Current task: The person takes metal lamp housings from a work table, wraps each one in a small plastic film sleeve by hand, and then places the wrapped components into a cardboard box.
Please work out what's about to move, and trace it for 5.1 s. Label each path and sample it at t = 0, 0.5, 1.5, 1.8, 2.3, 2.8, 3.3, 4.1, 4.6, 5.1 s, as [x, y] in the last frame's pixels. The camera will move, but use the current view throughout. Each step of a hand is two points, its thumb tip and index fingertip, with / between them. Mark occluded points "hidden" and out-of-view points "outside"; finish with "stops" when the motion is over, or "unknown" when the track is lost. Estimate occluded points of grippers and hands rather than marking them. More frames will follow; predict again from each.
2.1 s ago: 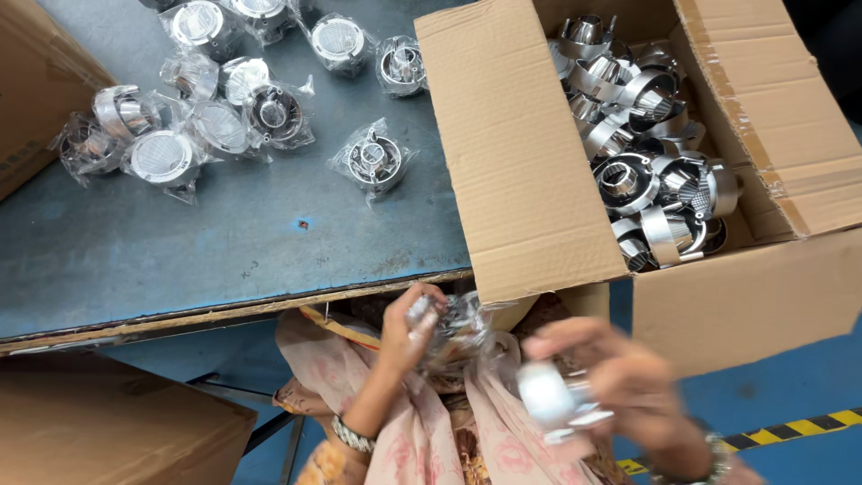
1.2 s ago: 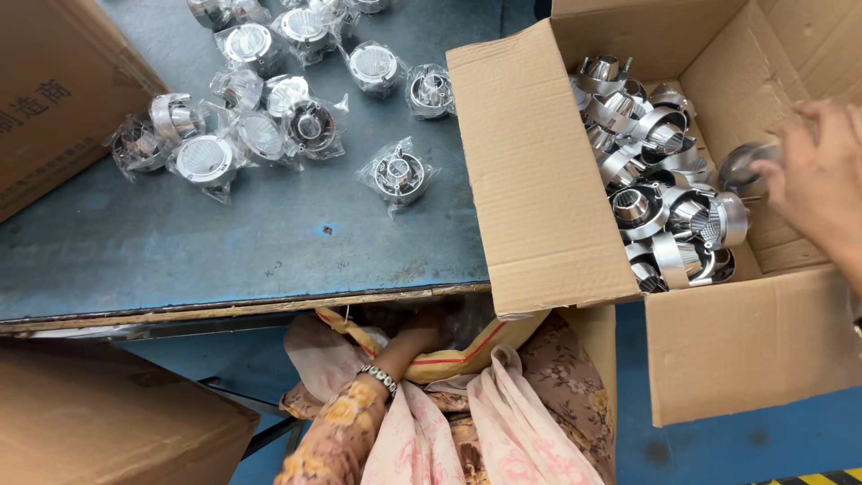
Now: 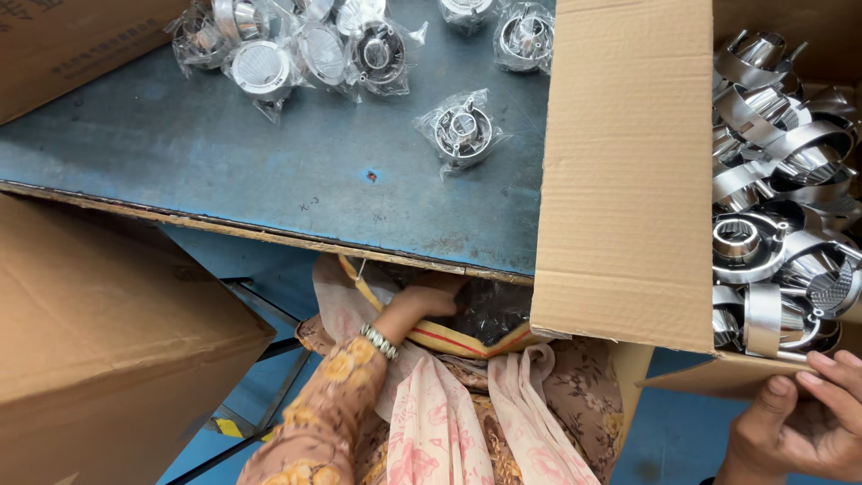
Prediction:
chrome lamp housing: [462, 132] [462, 132] [496, 351] [517, 354] [519, 355] [521, 353] [532, 354] [508, 342] [497, 349] [501, 353]
clear plastic sleeve: [459, 135] [459, 135] [496, 355] [516, 359] [519, 359] [520, 353] [529, 352] [508, 342] [497, 350] [501, 353]
left hand: [463, 306]/[477, 272] [457, 237]/[458, 194] [481, 380]/[469, 316] [492, 376]/[493, 349] [493, 375]/[486, 362] [466, 360]/[488, 350] [485, 358]/[479, 354] [484, 375]/[475, 362] [490, 353]/[476, 342] [482, 355]/[473, 349]
right hand: [779, 375]/[818, 376] [834, 391]/[821, 389] [478, 382]/[501, 303] [494, 377]/[521, 306] [500, 385]/[509, 318] [508, 389]/[510, 322] [524, 403]/[515, 330] [507, 358]/[502, 302] [502, 340]/[502, 310] [512, 332]/[499, 327]

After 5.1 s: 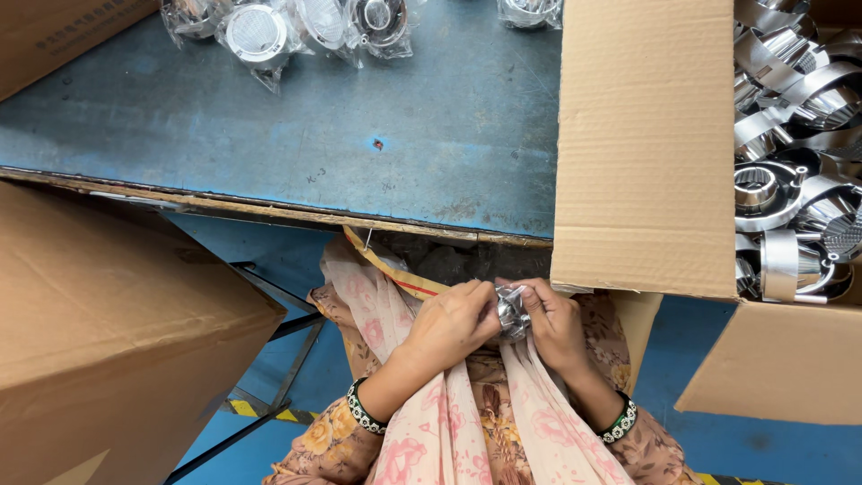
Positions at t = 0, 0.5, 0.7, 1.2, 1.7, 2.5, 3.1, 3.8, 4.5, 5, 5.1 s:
chrome lamp housing: [512, 311] [521, 322] [510, 290] [505, 312] [502, 313] [506, 309] [566, 345] outside outside stops
clear plastic sleeve: [512, 311] [520, 319] [510, 288] [502, 319] [497, 328] [494, 296] [507, 295] [488, 275] hidden hidden hidden
left hand: [496, 310]/[486, 305] [499, 310]/[492, 301] [482, 289]/[478, 289] [493, 312]/[503, 283] [480, 279]/[484, 278] [476, 268]/[479, 265] [509, 274]/[512, 281] [484, 286]/[480, 259] [485, 311]/[485, 303] [460, 272]/[459, 269] [448, 278]/[452, 277]
right hand: [523, 287]/[508, 285] [538, 276]/[530, 292] [537, 296]/[517, 269] [510, 325]/[506, 282] [498, 349]/[500, 284] [484, 337]/[495, 314] [581, 382]/[569, 364] outside [557, 382]/[568, 379] [536, 346]/[544, 344] [530, 341]/[539, 337]

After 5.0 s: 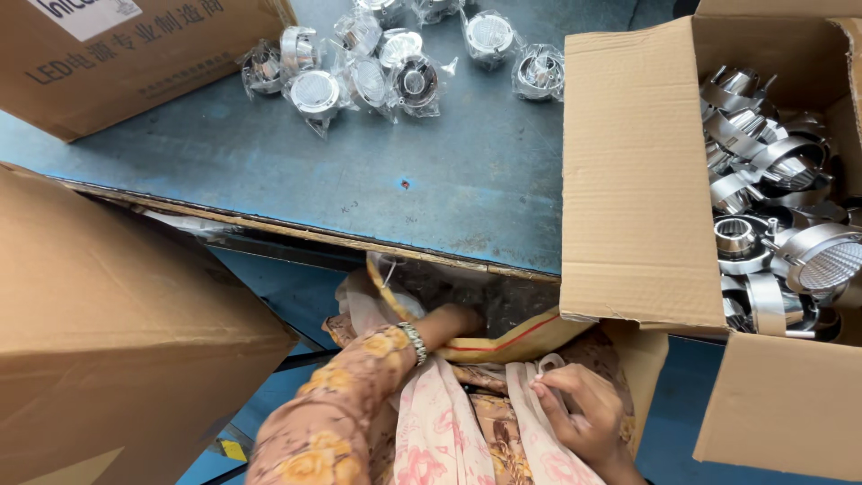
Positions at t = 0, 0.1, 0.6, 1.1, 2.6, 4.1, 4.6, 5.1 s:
chrome lamp housing: [415, 84] [415, 84] [425, 75] [442, 180] [530, 369] [512, 350] [521, 349] [533, 346]
clear plastic sleeve: [418, 88] [418, 88] [430, 77] [445, 184] [527, 372] [511, 348] [515, 348] [523, 342]
left hand: [467, 318]/[467, 315] [457, 320]/[459, 320] [455, 88]/[419, 24] [450, 204]/[413, 154] [504, 352]/[504, 355] [518, 353]/[515, 335] [484, 311]/[494, 322] [482, 314]/[486, 284]
right hand: [536, 381]/[544, 379] [531, 377]/[540, 373] [501, 380]/[509, 372] [518, 373]/[518, 356] [517, 394]/[538, 333] [524, 345]/[517, 315] [535, 360]/[519, 318] [547, 355]/[542, 307]

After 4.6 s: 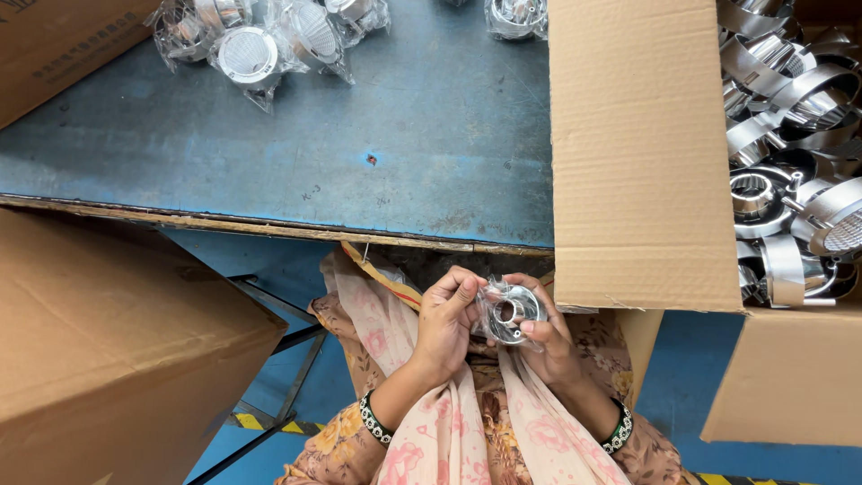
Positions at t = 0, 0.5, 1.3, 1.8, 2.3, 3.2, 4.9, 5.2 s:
chrome lamp housing: [510, 313] [522, 309] [498, 303] [498, 332] [523, 351] outside outside outside
clear plastic sleeve: [505, 311] [512, 304] [498, 305] [492, 329] [460, 286] [479, 256] hidden hidden
left hand: [468, 278]/[479, 288] [464, 284]/[466, 249] [488, 283]/[494, 266] [493, 288]/[500, 286] [440, 260]/[440, 253] [466, 283]/[460, 267] [447, 294]/[447, 282] [473, 136]/[489, 105]
right hand: [526, 324]/[506, 279] [538, 318]/[530, 266] [520, 334]/[517, 314] [520, 355]/[522, 344] [538, 367]/[543, 363] outside outside [674, 377]/[675, 362]

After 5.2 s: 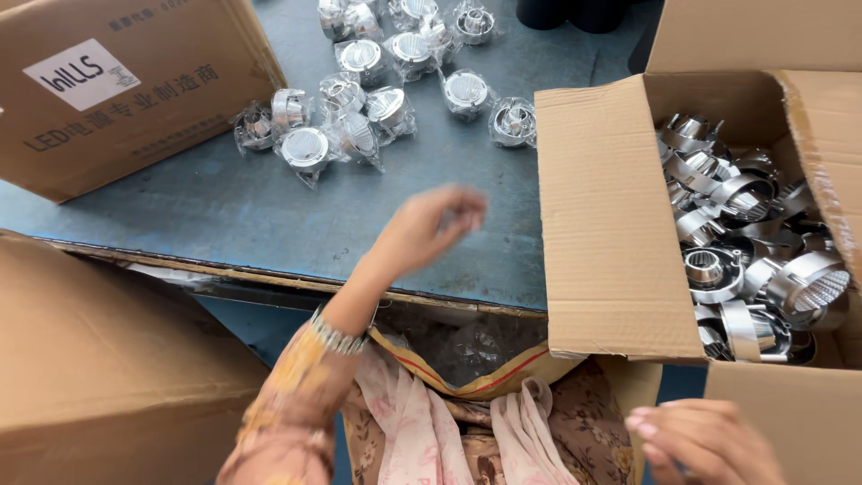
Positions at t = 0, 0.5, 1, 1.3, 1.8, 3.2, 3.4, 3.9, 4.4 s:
chrome lamp housing: [513, 121] [510, 135] [472, 351] [504, 369] [513, 377] [506, 383] [507, 387] [509, 381] [498, 398]
clear plastic sleeve: [512, 124] [511, 138] [476, 348] [504, 369] [513, 377] [504, 386] [504, 389] [506, 384] [499, 392]
left hand: [471, 228]/[484, 206] [516, 157]/[515, 106] [467, 361]/[471, 326] [496, 379]/[496, 349] [507, 383]/[502, 355] [491, 365]/[482, 355] [488, 375]/[490, 357] [487, 365]/[483, 360] [480, 354]/[480, 365]
right hand: [649, 442]/[647, 427] [586, 428]/[589, 424] [472, 416]/[505, 339] [490, 402]/[514, 338] [499, 412]/[516, 339] [509, 385]/[512, 366] [507, 391]/[508, 374] [527, 383]/[528, 374] [538, 380]/[527, 383]

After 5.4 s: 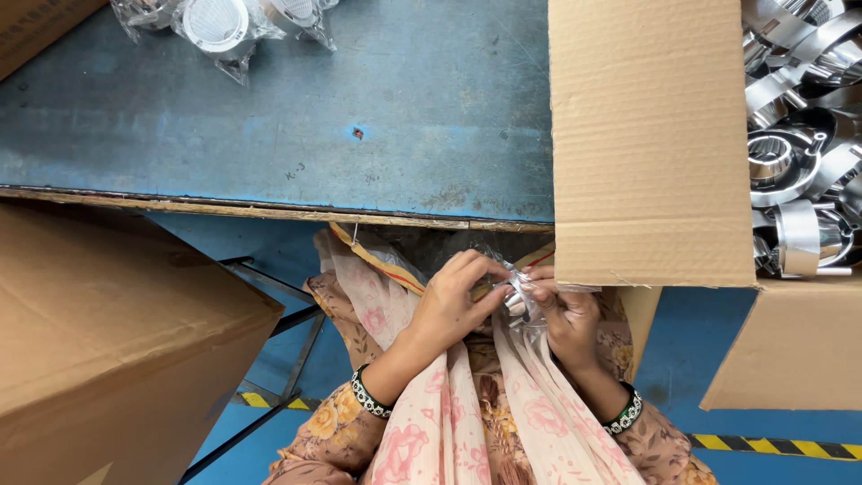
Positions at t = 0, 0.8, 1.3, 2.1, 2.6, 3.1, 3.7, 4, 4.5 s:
chrome lamp housing: [520, 298] [523, 289] [518, 294] [528, 274] [513, 283] [499, 284] [465, 255] [462, 230] [670, 117]
clear plastic sleeve: [521, 296] [524, 287] [516, 289] [517, 277] [505, 285] [494, 289] [465, 283] [463, 273] [460, 258]
left hand: [507, 290]/[503, 276] [493, 272]/[492, 270] [501, 285]/[492, 281] [462, 270]/[465, 275] [482, 292]/[477, 267] [463, 280]/[469, 269] [436, 241]/[437, 231] [431, 226]/[433, 223] [591, 111]/[595, 86]
right hand: [538, 290]/[529, 288] [504, 301]/[517, 258] [494, 310]/[515, 266] [533, 287]/[521, 242] [504, 315]/[511, 243] [500, 314]/[504, 254] [486, 296]/[487, 293] [491, 288]/[491, 287] [492, 272]/[489, 275]

